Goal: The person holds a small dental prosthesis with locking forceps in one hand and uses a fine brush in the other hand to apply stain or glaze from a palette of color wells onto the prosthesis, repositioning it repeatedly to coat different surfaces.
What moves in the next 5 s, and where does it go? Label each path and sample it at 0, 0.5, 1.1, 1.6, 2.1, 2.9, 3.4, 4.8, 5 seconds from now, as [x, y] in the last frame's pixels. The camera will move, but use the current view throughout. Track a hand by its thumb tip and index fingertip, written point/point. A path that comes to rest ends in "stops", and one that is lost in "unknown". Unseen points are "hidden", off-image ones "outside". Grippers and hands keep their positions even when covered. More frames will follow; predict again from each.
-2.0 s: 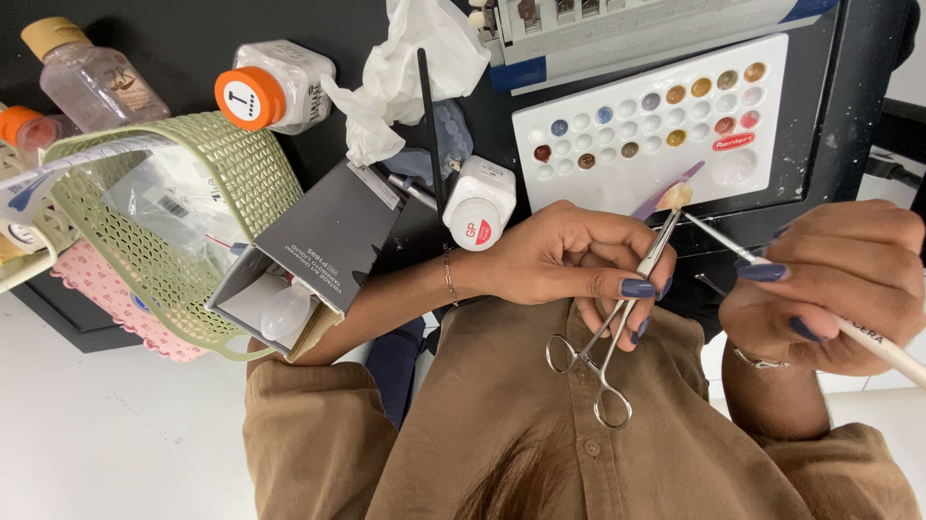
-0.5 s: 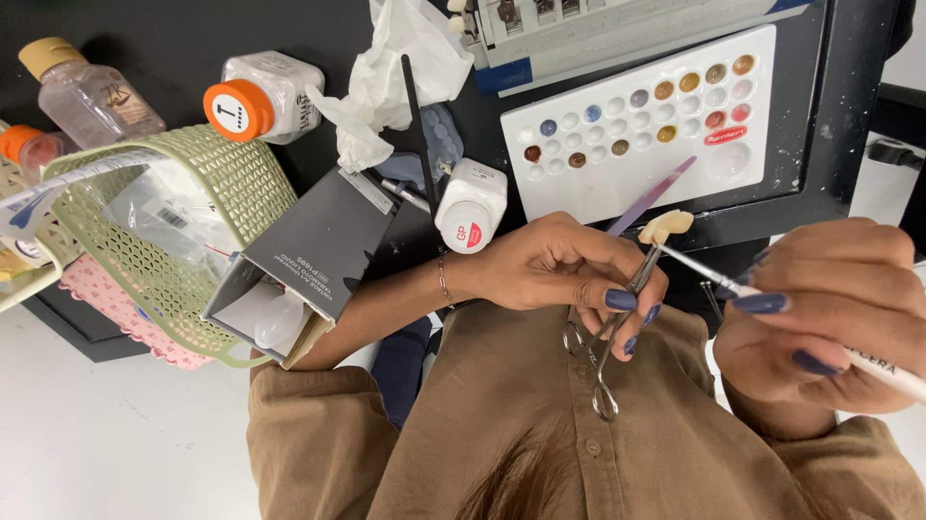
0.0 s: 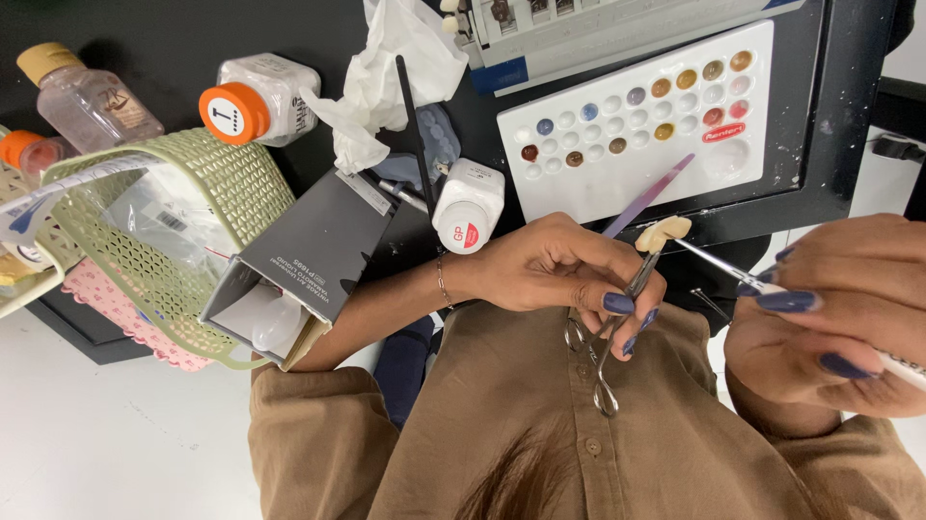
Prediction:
steel locking forceps: [622, 309] [625, 308] [608, 311] [605, 314] [605, 307] [608, 305] [615, 314] [609, 295] [603, 294]
small dental prosthesis: [663, 233] [665, 238] [671, 282] [673, 277] [674, 264] [672, 255] [641, 248] [655, 223] [658, 222]
fine white-handled brush: [825, 322] [820, 338] [859, 368] [826, 392] [813, 382] [821, 381] [907, 223] [905, 213] [915, 281]
left hand: [622, 308]/[635, 321] [619, 313]/[640, 320] [600, 305]/[647, 311] [601, 312]/[634, 326] [607, 299]/[640, 309] [614, 295]/[629, 318] [608, 300]/[609, 324] [607, 276]/[610, 308] [607, 275]/[600, 311]
right hand: [790, 364]/[764, 308] [795, 361]/[776, 317] [886, 432]/[827, 365] [774, 423]/[787, 387] [764, 414]/[788, 385] [803, 395]/[774, 357] [873, 203]/[873, 160] [831, 200]/[832, 192] outside

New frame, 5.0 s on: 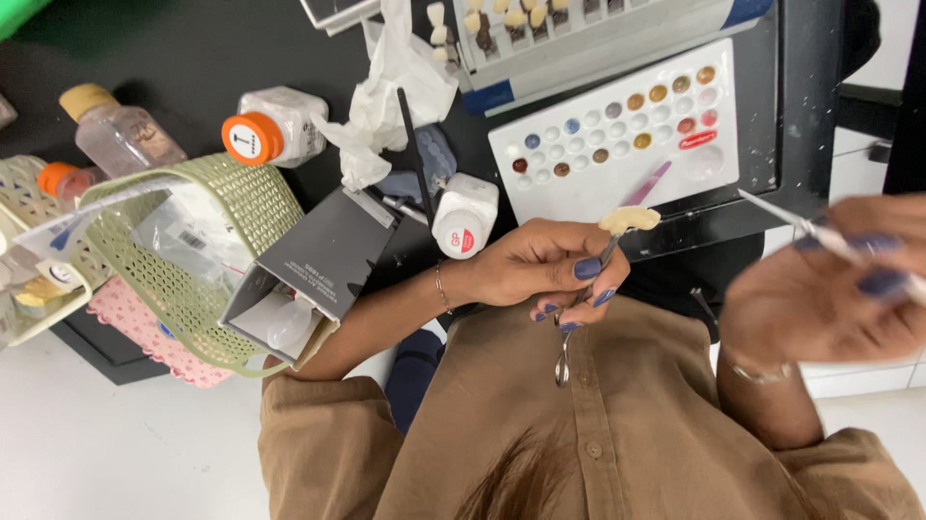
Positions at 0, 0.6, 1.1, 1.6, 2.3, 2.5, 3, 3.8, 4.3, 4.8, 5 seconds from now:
steel locking forceps: [584, 286] [580, 302] [581, 300] [579, 303] [578, 326] [576, 332] [604, 295] [652, 378] [669, 333] [658, 310] [656, 301]
small dental prosthesis: [629, 218] [628, 239] [631, 249] [633, 253] [589, 261] [605, 272] [551, 244] [551, 473] [558, 396] [562, 381] [573, 354]
fine white-handled brush: [861, 260] [784, 339] [782, 344] [822, 347] [845, 250] [839, 299] [696, 353] [808, 340] [826, 305] [797, 312] [848, 393]
left hand: [587, 268]/[584, 303] [581, 276]/[590, 308] [587, 283]/[587, 319] [574, 284]/[597, 308] [575, 287]/[618, 292] [586, 296]/[629, 285] [565, 261]/[601, 296] [608, 398]/[647, 396] [628, 348]/[632, 340] [614, 331]/[659, 226] [616, 323]/[652, 307]
right hand: [885, 257]/[873, 233] [767, 334]/[759, 312] [705, 338]/[732, 327] [865, 361]/[817, 324] [847, 250]/[834, 232] [804, 298]/[805, 270] [642, 403]/[696, 327] [871, 398]/[792, 291] [837, 430]/[803, 319] [732, 351]/[763, 318] [848, 421]/[798, 302]

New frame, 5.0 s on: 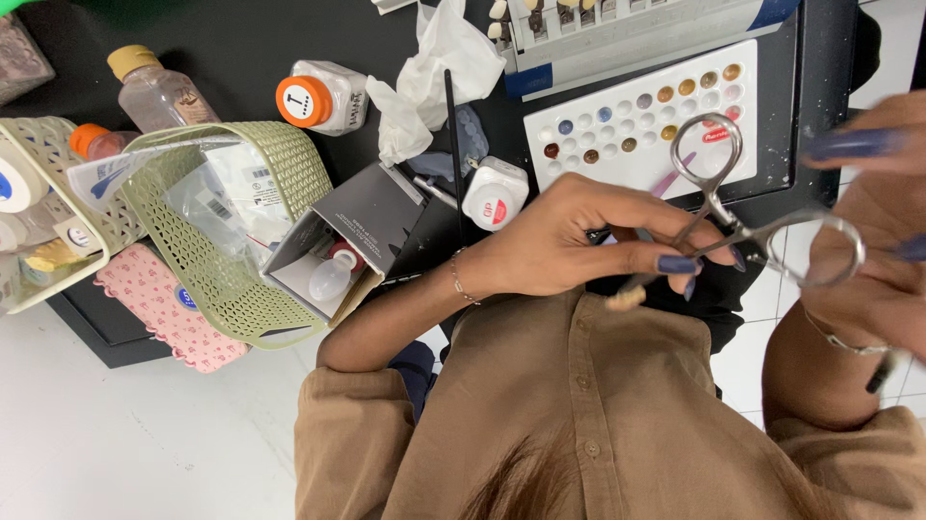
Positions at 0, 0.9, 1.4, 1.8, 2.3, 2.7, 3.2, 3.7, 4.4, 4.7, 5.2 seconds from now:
steel locking forceps: [712, 243] [558, 92] [567, 108] [551, 108] [563, 86] [548, 92] [542, 90] [541, 99] [542, 96] [549, 96] [558, 103]
small dental prosthesis: [625, 299] [617, 219] [631, 218] [621, 230] [624, 212] [622, 209] [621, 215] [606, 212] [612, 208] [630, 208] [629, 214]
fine white-handled brush: [900, 325] [850, 240] [866, 240] [815, 332] [814, 334] [834, 322] [842, 305] [802, 347] [783, 357] [787, 361] [771, 366]
left hand: [672, 265]/[707, 250] [545, 105]/[593, 77] [546, 93]/[585, 64] [525, 69]/[554, 92] [536, 39]/[570, 64] [501, 35]/[544, 99] [498, 33]/[544, 112] [490, 51]/[558, 112] [502, 52]/[553, 117] [528, 60]/[561, 114] [536, 58]/[571, 107]
right hand: [902, 349]/[846, 246] [819, 240]/[843, 197] [855, 249]/[837, 203] [829, 360]/[783, 327] [868, 387]/[843, 341] [909, 345]/[836, 321] [917, 333]/[849, 314] [894, 406]/[840, 360] [767, 394]/[776, 373] [790, 409]/[800, 377] [750, 381]/[758, 370]

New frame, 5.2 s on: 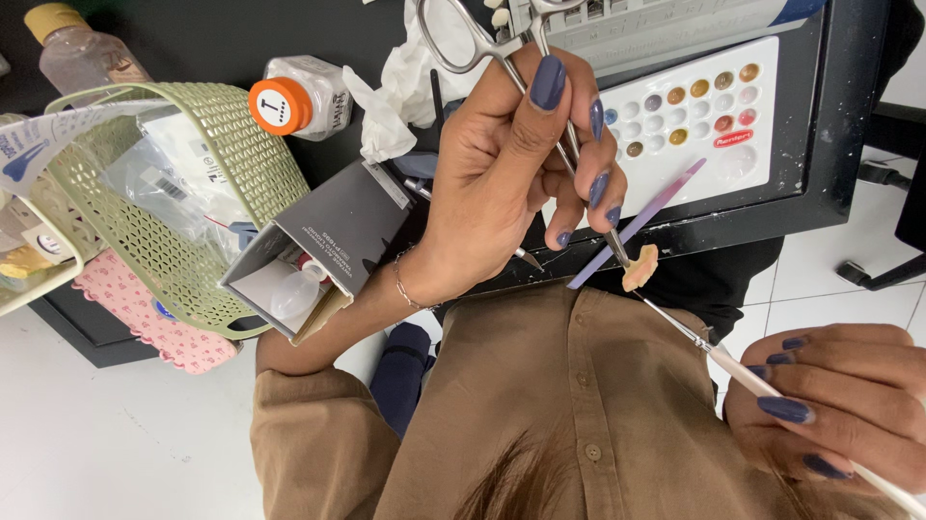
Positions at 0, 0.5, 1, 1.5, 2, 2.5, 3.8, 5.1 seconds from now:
right hand: [759, 422]/[766, 406] [790, 432]/[782, 408] [777, 415]/[786, 397] [806, 456]/[800, 421] [787, 422]/[786, 402] [739, 395]/[752, 396] [773, 418]/[771, 393] [801, 426]/[799, 401]

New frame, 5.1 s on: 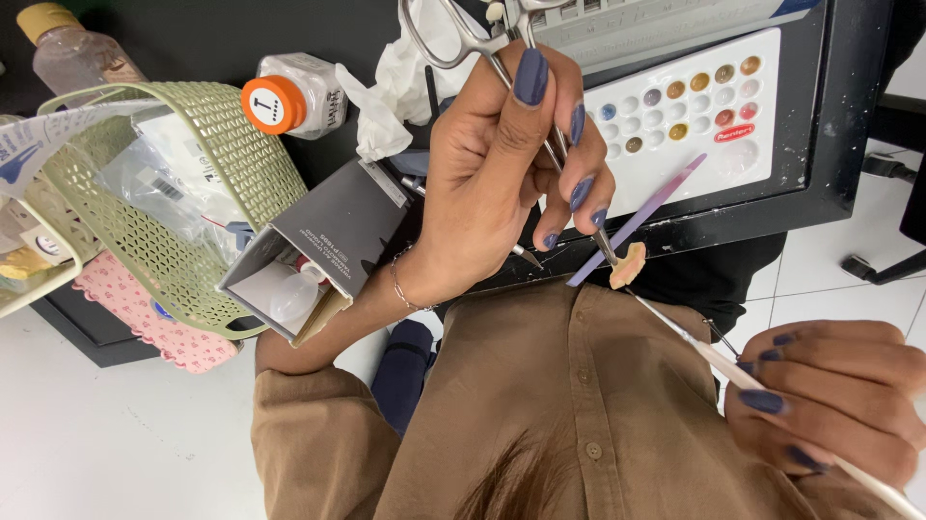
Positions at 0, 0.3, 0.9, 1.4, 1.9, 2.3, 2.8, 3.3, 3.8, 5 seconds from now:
fine white-handled brush: [770, 400] [857, 253] [866, 222] [854, 221] [789, 393] [782, 382] [775, 384] [774, 387] [769, 387] [879, 215]
left hand: [518, 81]/[554, 137] [524, 83]/[559, 138] [524, 83]/[559, 139] [524, 86]/[560, 141] [527, 85]/[557, 141] [523, 90]/[558, 143] [525, 89]/[560, 144] [525, 89]/[560, 143] [527, 98]/[561, 146] [525, 89]/[560, 144]
right hand: [801, 424]/[799, 399] [880, 324]/[869, 294] [911, 252]/[863, 229] [883, 250]/[849, 229] [821, 460]/[820, 401] [814, 462]/[805, 397] [805, 454]/[799, 395] [794, 456]/[783, 394] [801, 455]/[790, 397] [918, 276]/[889, 253]

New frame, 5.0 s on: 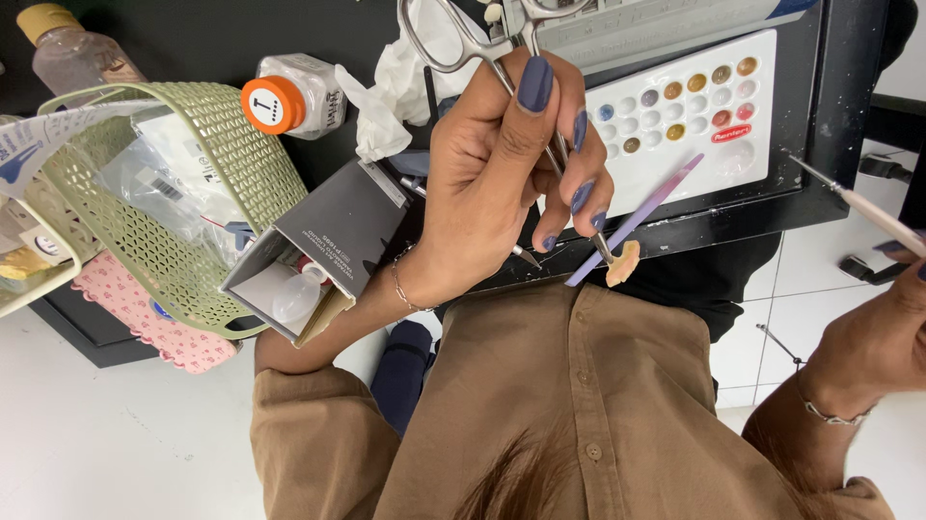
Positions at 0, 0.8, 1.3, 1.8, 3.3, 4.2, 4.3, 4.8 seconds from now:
fine white-handled brush: [875, 215] hidden hidden [894, 204] [897, 196] [899, 182] [897, 184] [884, 208]

